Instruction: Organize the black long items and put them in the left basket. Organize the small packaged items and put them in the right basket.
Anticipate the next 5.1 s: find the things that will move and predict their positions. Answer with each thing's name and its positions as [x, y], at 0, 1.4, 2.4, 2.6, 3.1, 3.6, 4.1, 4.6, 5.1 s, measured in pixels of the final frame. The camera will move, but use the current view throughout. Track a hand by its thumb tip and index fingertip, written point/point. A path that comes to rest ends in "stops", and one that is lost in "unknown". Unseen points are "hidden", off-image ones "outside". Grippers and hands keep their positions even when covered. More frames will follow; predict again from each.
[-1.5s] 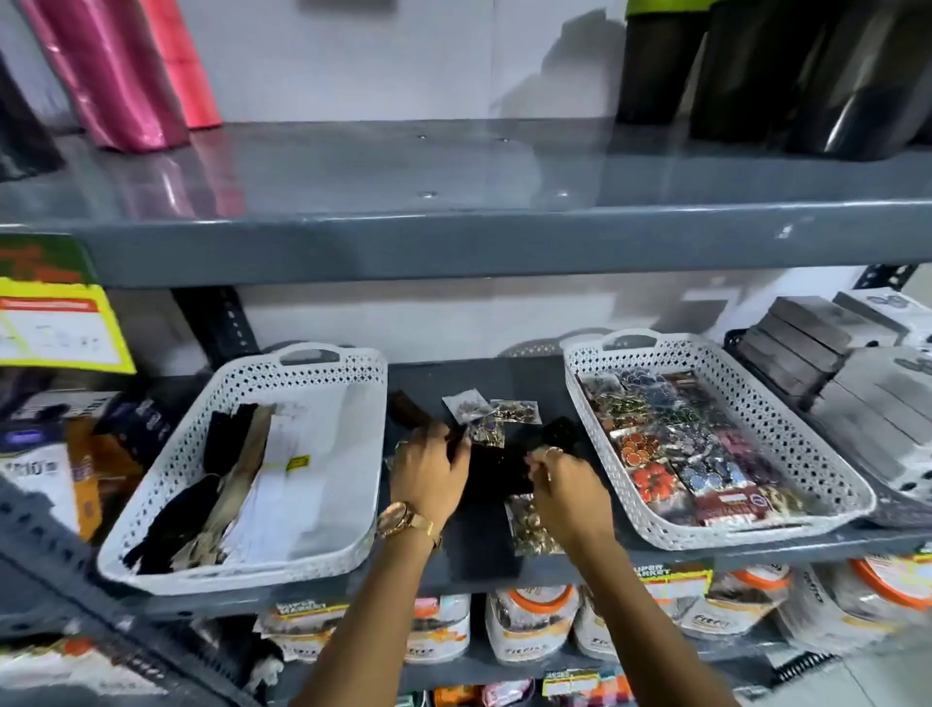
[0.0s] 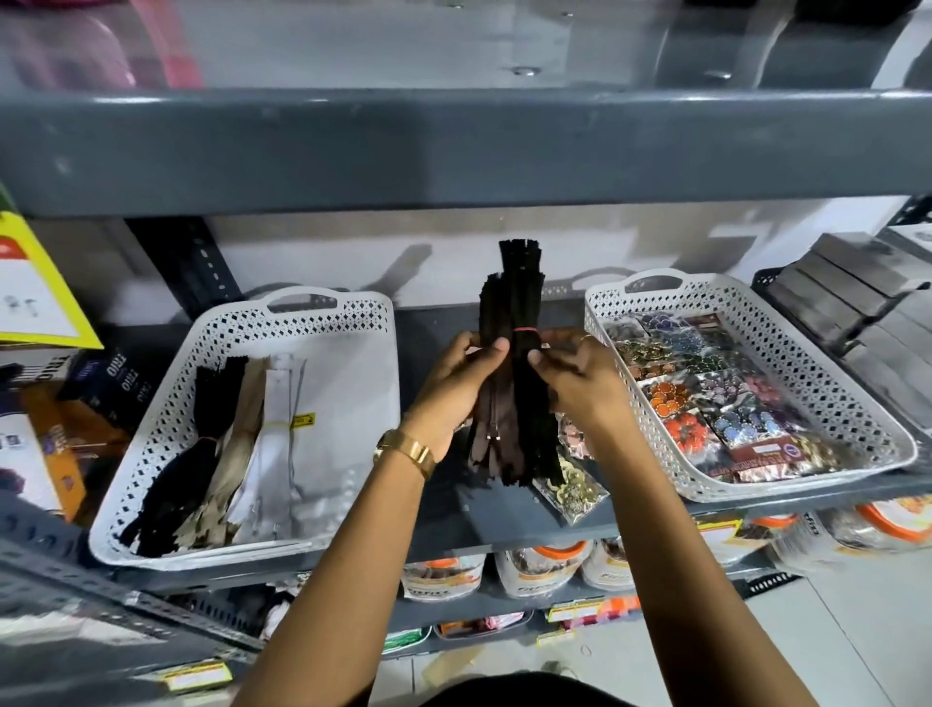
bunch of black and dark brown zippers: [515, 372] [432, 364] [472, 408] [474, 423] [464, 421] [448, 429] [465, 421] stops
packet of brown buttons: [563, 338] [563, 338] [563, 338] [563, 338] [563, 338] [563, 338] [563, 338] [588, 336] [621, 300]
left hand: [504, 343]/[503, 349] [454, 338]/[437, 320] [481, 391]/[445, 356] [458, 414]/[435, 356] [452, 411]/[440, 393] [406, 440]/[397, 385] [498, 360]/[503, 330] [561, 380]/[567, 350] [537, 314]/[542, 318]
right hand: [532, 357]/[536, 343] [519, 378]/[555, 334] [573, 401]/[583, 373] [531, 421]/[523, 392] [495, 448]/[472, 417] [482, 440]/[466, 417] [596, 373]/[581, 364] [583, 405]/[577, 395] [596, 320]/[591, 289]

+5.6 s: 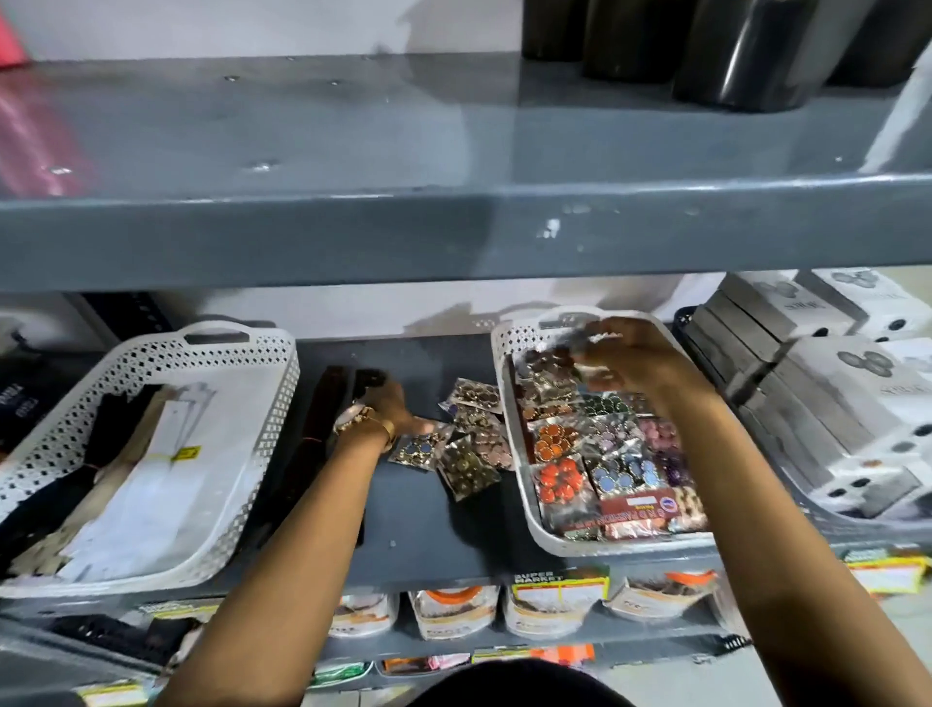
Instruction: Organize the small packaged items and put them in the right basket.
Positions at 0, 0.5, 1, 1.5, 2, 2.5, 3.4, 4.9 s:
packet of brown buttons: [550, 373] [616, 443] [632, 479] [631, 490] stops
packet of light blue buttons: [418, 446] [409, 435] [566, 503] stops
packet of gold buttons: [466, 466] [466, 466] [466, 466] [466, 466] [412, 479] [390, 419] [562, 440] [551, 445]
packet of dark gold-rimmed buttons: [476, 394] [476, 394] [476, 394] [476, 394] [454, 407] [454, 354] [610, 432] [612, 436]
packet of pale pink buttons: [495, 446] [495, 446] [495, 446] [495, 446] [495, 446] [495, 446] [495, 446] [553, 377]
packet of purple buttons: [473, 420] [473, 420] [473, 420] [473, 420] [473, 420] [473, 420] [473, 420] [596, 369]
left hand: [430, 427]/[398, 409] [415, 417]/[400, 400] [584, 486]/[593, 461] [465, 422]/[443, 417] [422, 479]/[400, 451] [386, 408]/[378, 389] [539, 428]/[546, 412] [558, 371]/[549, 350]
right hand: [578, 366]/[577, 350] [631, 452]/[627, 400] [655, 473]/[640, 448] [584, 410]/[572, 393] [462, 391]/[447, 386] [444, 359]/[452, 338] [616, 429]/[624, 415] [604, 369]/[600, 358]

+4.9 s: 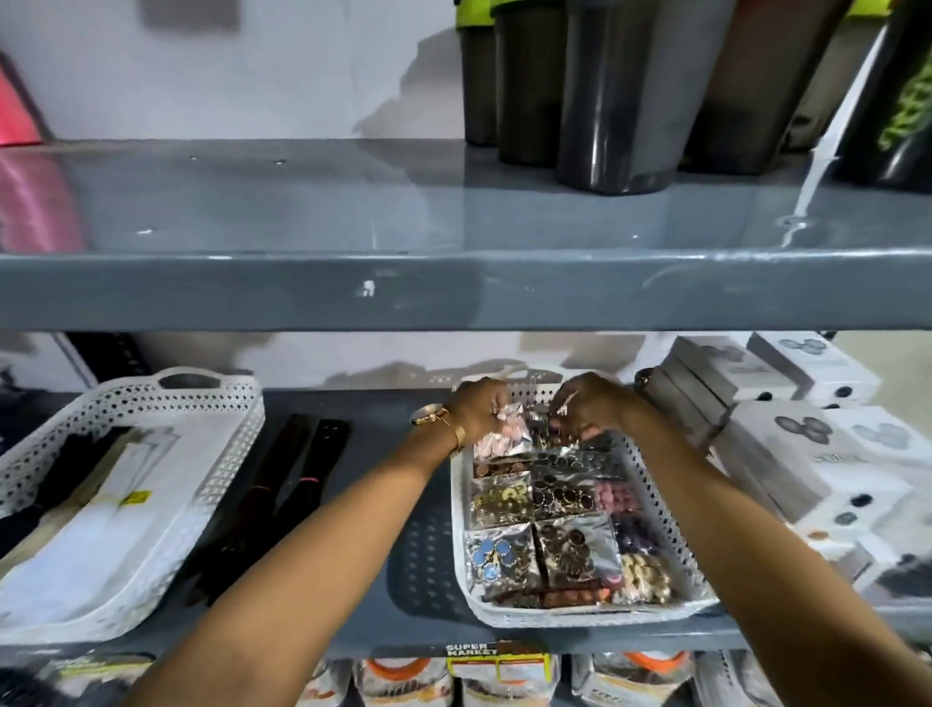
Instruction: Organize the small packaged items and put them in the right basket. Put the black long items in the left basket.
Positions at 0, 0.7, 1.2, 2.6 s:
bunch of black and dark brown zippers: [277, 499] [277, 499] [304, 509] [197, 496]
packet of pale pink buttons: [502, 433] [495, 456] stops
packet of purple buttons: [550, 427] [552, 449] stops
left hand: [509, 427]/[503, 406] [486, 406]/[484, 386] [274, 472]/[261, 425] [138, 539]/[161, 500]
right hand: [556, 427]/[555, 415] [556, 415]/[567, 398] [304, 449]/[318, 450] [131, 552]/[164, 501]

